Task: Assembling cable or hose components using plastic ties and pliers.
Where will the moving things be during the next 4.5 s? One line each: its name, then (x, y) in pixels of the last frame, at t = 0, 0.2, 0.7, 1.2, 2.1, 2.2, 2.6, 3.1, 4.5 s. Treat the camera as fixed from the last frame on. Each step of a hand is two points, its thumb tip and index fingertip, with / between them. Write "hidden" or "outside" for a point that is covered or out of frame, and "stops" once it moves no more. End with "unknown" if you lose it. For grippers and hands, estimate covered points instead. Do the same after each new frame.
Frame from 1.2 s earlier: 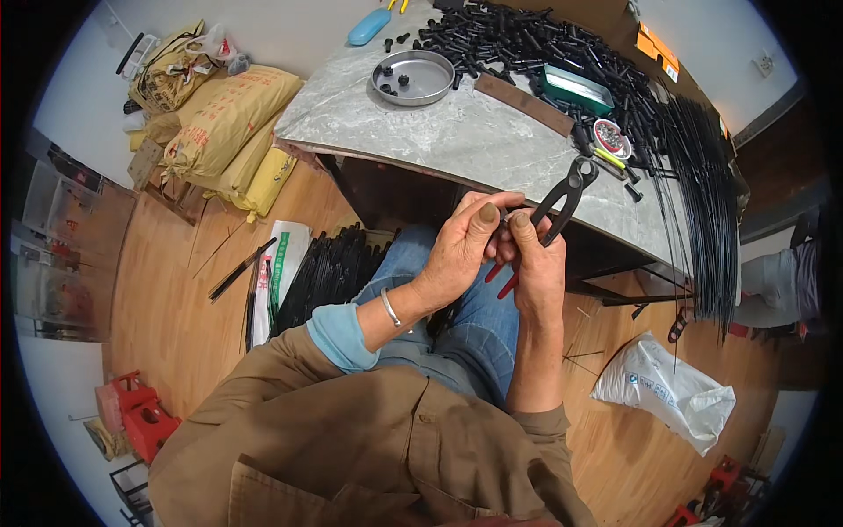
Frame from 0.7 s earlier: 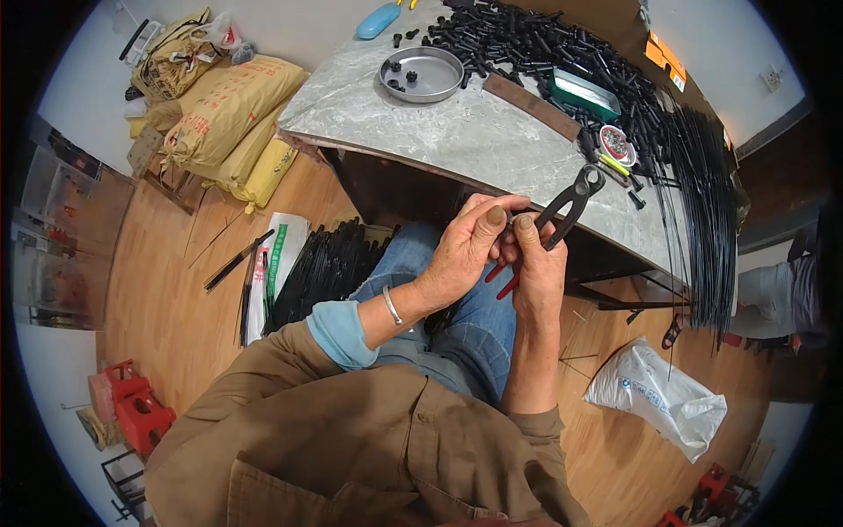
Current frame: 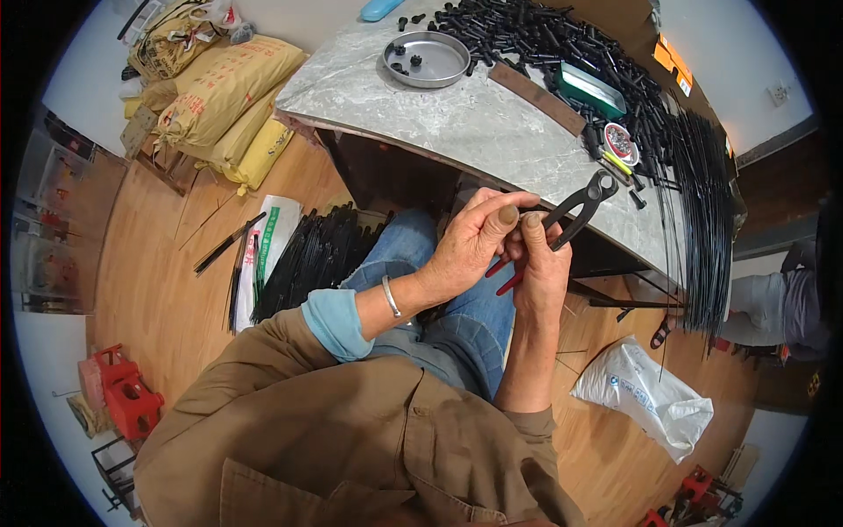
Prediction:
red-handled end-cutting pliers: (561, 225) (563, 228) (512, 232) (520, 296) (537, 300) (540, 300) (531, 289) (565, 181) (538, 197)
bundle of thin black rods with a plastic hub: (518, 224) (519, 224) (492, 211) (476, 204) (490, 226) (491, 227) (489, 222) (262, 172) (355, 218)
left hand: (514, 211)/(533, 204) (514, 210)/(535, 205) (484, 183)/(496, 206) (464, 152)/(493, 211) (486, 173)/(499, 231) (490, 175)/(499, 233) (484, 178)/(496, 230) (248, 31)/(282, 27) (364, 235)/(353, 216)
right hand: (532, 214)/(522, 222) (532, 213)/(522, 223) (483, 227)/(488, 211) (484, 296)/(471, 271) (512, 293)/(501, 282) (514, 297)/(504, 289) (504, 285)/(504, 278) (544, 175)/(567, 167) (701, 204)/(710, 209)

